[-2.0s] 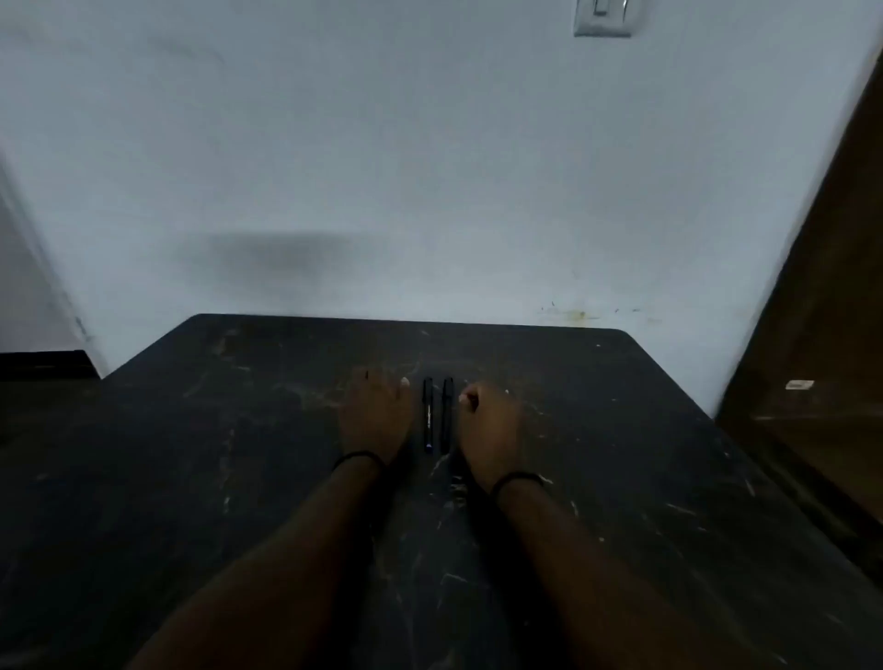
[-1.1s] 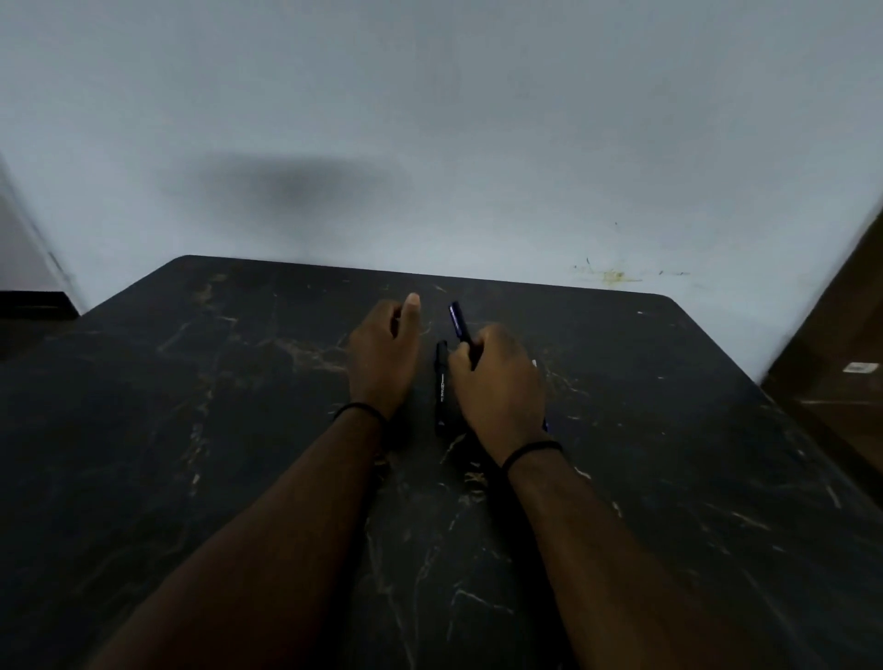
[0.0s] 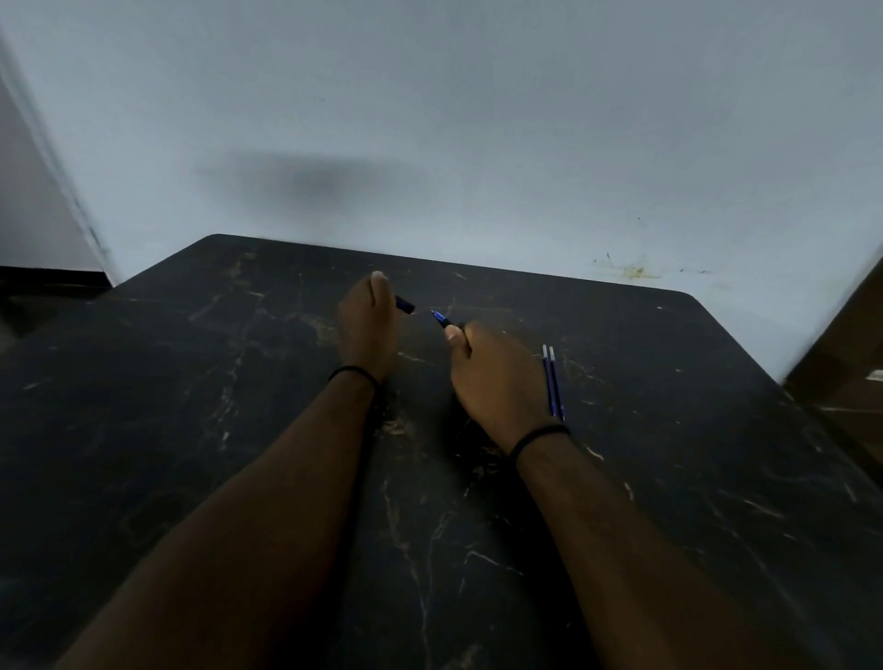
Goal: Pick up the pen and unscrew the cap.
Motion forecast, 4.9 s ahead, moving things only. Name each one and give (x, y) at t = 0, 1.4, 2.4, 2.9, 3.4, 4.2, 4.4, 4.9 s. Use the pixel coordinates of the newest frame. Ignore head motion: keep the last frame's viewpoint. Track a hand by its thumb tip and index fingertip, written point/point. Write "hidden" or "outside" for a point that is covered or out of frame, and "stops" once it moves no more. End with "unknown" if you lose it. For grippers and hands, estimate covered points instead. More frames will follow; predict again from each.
black pen with blue tip: (462, 336) (463, 335) (468, 326) (474, 330) (477, 330) (476, 336) (480, 341) (491, 331)
black and blue pen grip section: (440, 319) (449, 292) (441, 290) (444, 292) (447, 294) (444, 294) (419, 283) hidden
blue ink refill: hidden hidden hidden hidden hidden hidden (453, 315) (476, 297)
left hand: (377, 280)/(392, 306) (450, 292)/(480, 293) (447, 289)/(464, 293) (454, 293)/(469, 298) (455, 295)/(471, 301) (454, 290)/(468, 299) (425, 271)/(436, 287) (430, 319)/(415, 345)
right hand: (453, 324)/(464, 358) (459, 314)/(445, 341) (453, 320)/(462, 317) (463, 316)/(459, 311) (467, 315)/(461, 329) (464, 327)/(455, 328) (468, 330)/(468, 351) (482, 313)/(481, 335)

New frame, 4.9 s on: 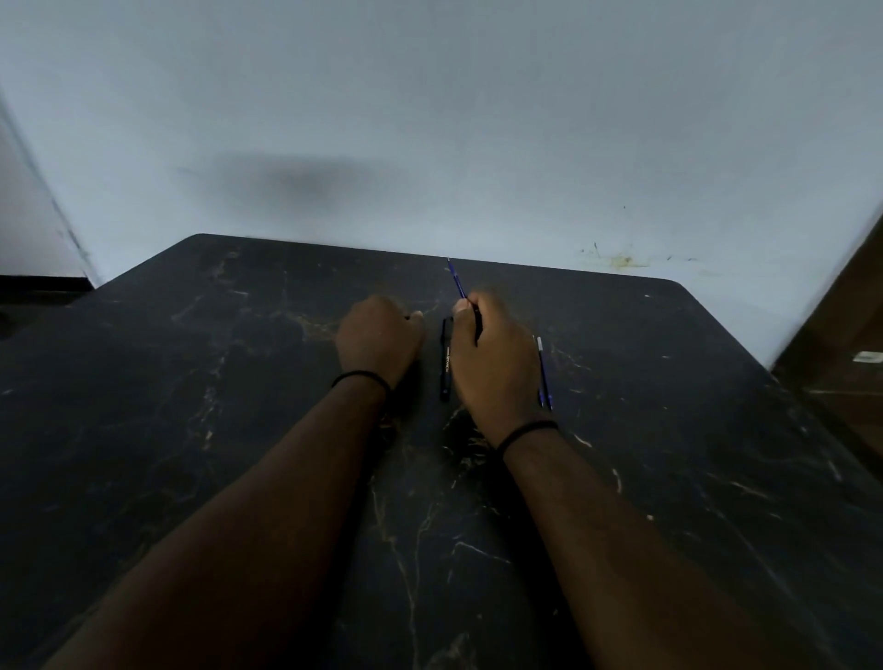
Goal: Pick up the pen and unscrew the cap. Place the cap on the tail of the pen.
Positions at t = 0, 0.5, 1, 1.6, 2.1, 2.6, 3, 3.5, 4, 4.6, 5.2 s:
black pen with blue tip: (476, 321) (489, 309) (476, 318) (486, 304) (489, 307) (485, 304) (484, 303) (484, 303) (479, 300) (448, 291) (465, 299)
blue ink refill: (459, 287) (481, 269) (507, 261) (574, 328) (550, 369) (553, 369) (552, 372) hidden hidden hidden hidden
blue ink refill: (536, 369) (536, 369) (536, 369) (536, 369) (536, 369) (536, 369) (536, 369) (527, 365) (496, 369) (520, 295) (561, 292)
left hand: (416, 311)/(402, 339) (437, 289)/(428, 315) (481, 332)/(487, 331) (492, 318)/(484, 307) (494, 323)/(487, 304) (492, 322)/(483, 301) (489, 320)/(483, 301) (490, 321)/(482, 302) (483, 317)/(474, 305) (450, 301)/(446, 293) (459, 306)/(464, 287)
right hand: (466, 303)/(466, 325) (479, 291)/(476, 298) (501, 273)/(495, 273) (568, 328)/(572, 346) (554, 341)/(561, 368) (561, 341)/(563, 365) (558, 341)/(560, 350) (515, 350)/(534, 357) (490, 364)/(512, 370) (509, 312)/(497, 288) (557, 285)/(530, 276)

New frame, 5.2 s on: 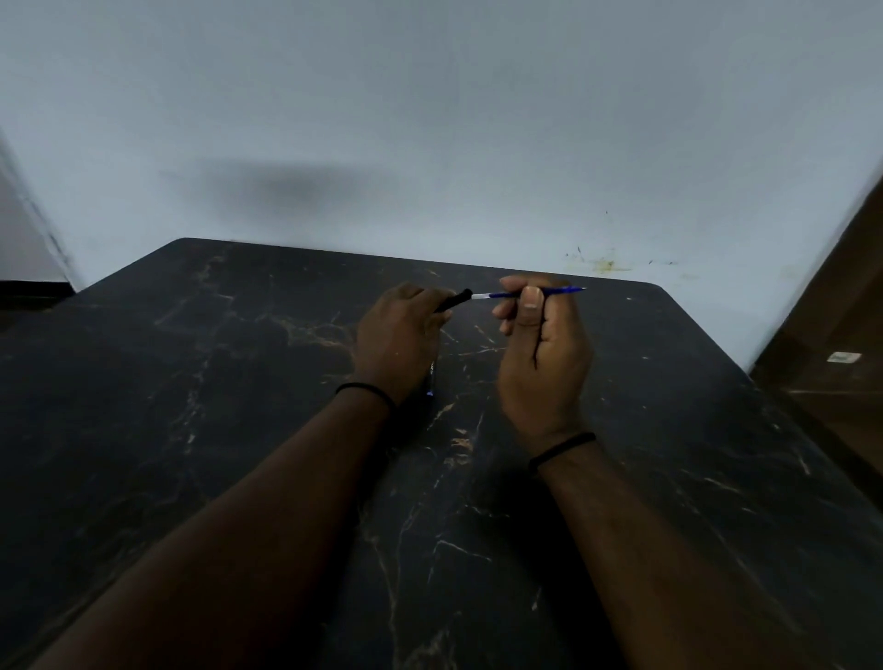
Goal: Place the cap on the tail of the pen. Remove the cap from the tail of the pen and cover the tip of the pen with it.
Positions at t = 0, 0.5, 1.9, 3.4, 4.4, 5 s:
black pen with blue tip: (448, 303) (456, 308) (487, 327) (466, 349) (476, 334) (472, 329)
black and blue pen grip section: hidden hidden (421, 344) (410, 280) (446, 301) (449, 302)
blue ink refill: (528, 293) (526, 293) (500, 273) (433, 319) hidden hidden
left hand: (443, 309)/(448, 290) (449, 313)/(457, 294) (424, 315)/(388, 344) (403, 272)/(413, 288) (443, 279)/(446, 311) (453, 287)/(445, 321)
right hand: (534, 288)/(509, 279) (532, 287)/(508, 284) (486, 309)/(491, 313) (451, 339)/(460, 357) (464, 332)/(471, 330) (466, 337)/(474, 330)

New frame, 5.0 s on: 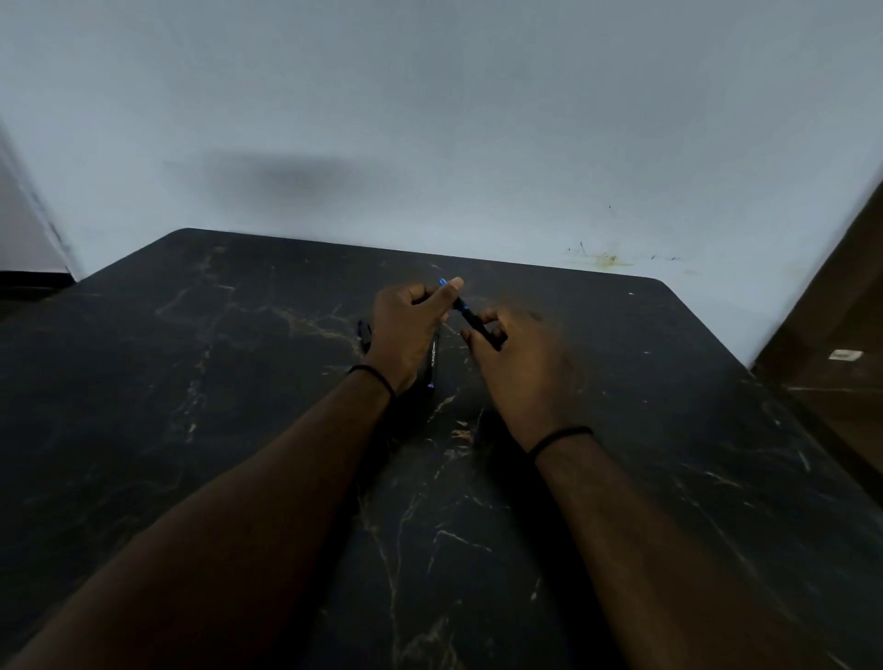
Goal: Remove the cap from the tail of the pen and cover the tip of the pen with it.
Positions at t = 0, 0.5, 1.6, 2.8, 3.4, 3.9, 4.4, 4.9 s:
black pen cap: (363, 334) (363, 334) (363, 334) (363, 334) (363, 334) (363, 334) (374, 307) (385, 283)
left hand: (455, 279)/(447, 313) (458, 282)/(449, 316) (453, 281)/(451, 316) (455, 283)/(451, 315) (458, 282)/(447, 319) (453, 286)/(458, 311) (381, 311)/(353, 320) (375, 272)/(388, 303)
right hand: (468, 329)/(476, 323) (466, 330)/(481, 324) (478, 314)/(480, 342) (482, 315)/(484, 347) (466, 324)/(476, 330) (462, 327)/(458, 356) (468, 321)/(471, 347) (470, 324)/(469, 325)

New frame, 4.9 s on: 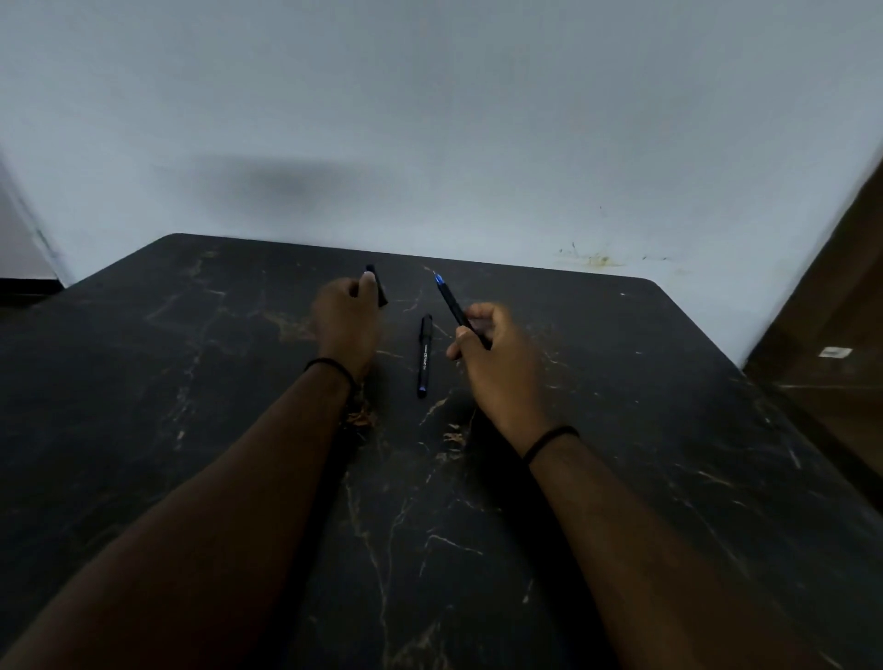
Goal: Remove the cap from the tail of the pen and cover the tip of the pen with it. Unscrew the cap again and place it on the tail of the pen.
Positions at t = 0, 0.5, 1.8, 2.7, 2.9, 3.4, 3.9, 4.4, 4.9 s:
black pen with blue tip: (459, 315) (445, 321) (442, 323) (434, 322) (430, 320) (451, 332) (415, 331) (400, 341) (424, 366)
black pen with blue tip: (424, 356) (424, 356) (424, 356) (424, 356) (424, 356) (423, 341) (387, 323) (389, 318) (471, 294)
black pen cap: (375, 286) (388, 283) (428, 294) (435, 304) (435, 301) (454, 313) (434, 321) (430, 326) hidden
black pen cap: (426, 327) (426, 327) hidden hidden hidden (423, 326) (377, 298) (380, 289) (478, 270)
left hand: (366, 275)/(379, 307) (377, 281)/(396, 287) (420, 295)/(424, 282) (426, 292)/(434, 286) (423, 281)/(429, 279) (436, 332)/(414, 346) (394, 312)/(378, 331) (394, 307)/(380, 327) (465, 301)/(457, 326)
right hand: (461, 327)/(460, 327) (470, 323)/(447, 340) (462, 325)/(448, 352) (461, 322)/(457, 347) (450, 326)/(453, 350) (456, 338)/(466, 366) (427, 332)/(445, 350) (442, 318)/(449, 351) (485, 295)/(472, 325)

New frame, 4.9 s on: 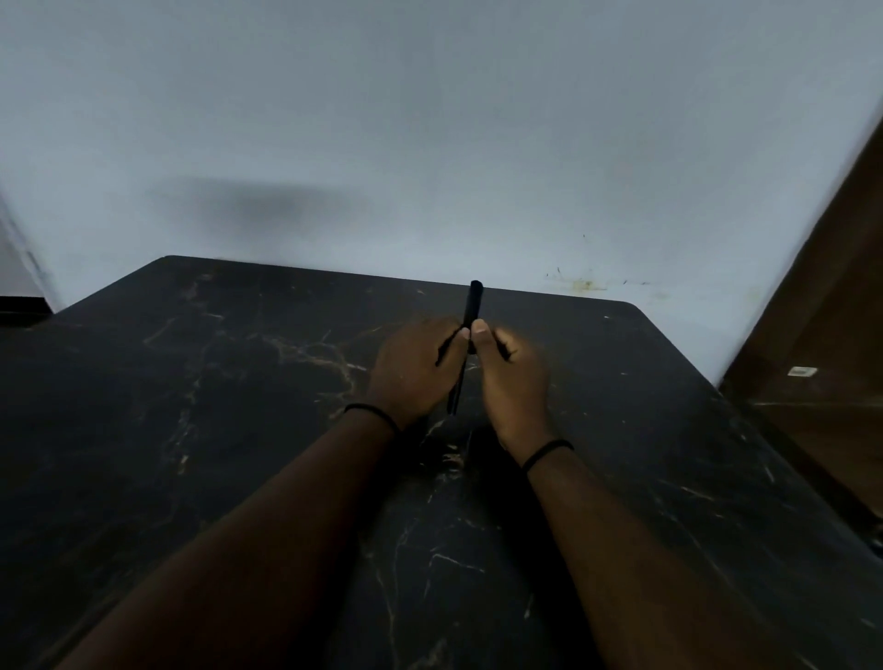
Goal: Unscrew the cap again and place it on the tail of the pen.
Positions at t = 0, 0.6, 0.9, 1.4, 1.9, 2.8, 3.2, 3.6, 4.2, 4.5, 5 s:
black pen with blue tip: (469, 321) (450, 354) (445, 353) (452, 368) (455, 370) (447, 353) stops
black pen cap: (475, 298) (422, 337) (402, 342) (375, 350) hidden hidden hidden hidden hidden hidden hidden
left hand: (462, 327)/(454, 350) (416, 298)/(414, 343) (410, 303)/(410, 343) (364, 321)/(369, 351) (361, 344)/(342, 346) (431, 314)/(455, 318) (425, 315)/(441, 327) (426, 309)/(440, 321) (422, 310)/(435, 318) (420, 312)/(433, 319) (423, 320)/(435, 327)
right hand: (480, 321)/(468, 349) (435, 350)/(441, 365) (435, 345)/(447, 376) (435, 353)/(460, 393) (437, 353)/(457, 392) (444, 348)/(422, 362) (438, 347)/(429, 372) (445, 342)/(426, 359) (452, 343)/(430, 359) (442, 346)/(440, 348) (445, 348)/(443, 356)

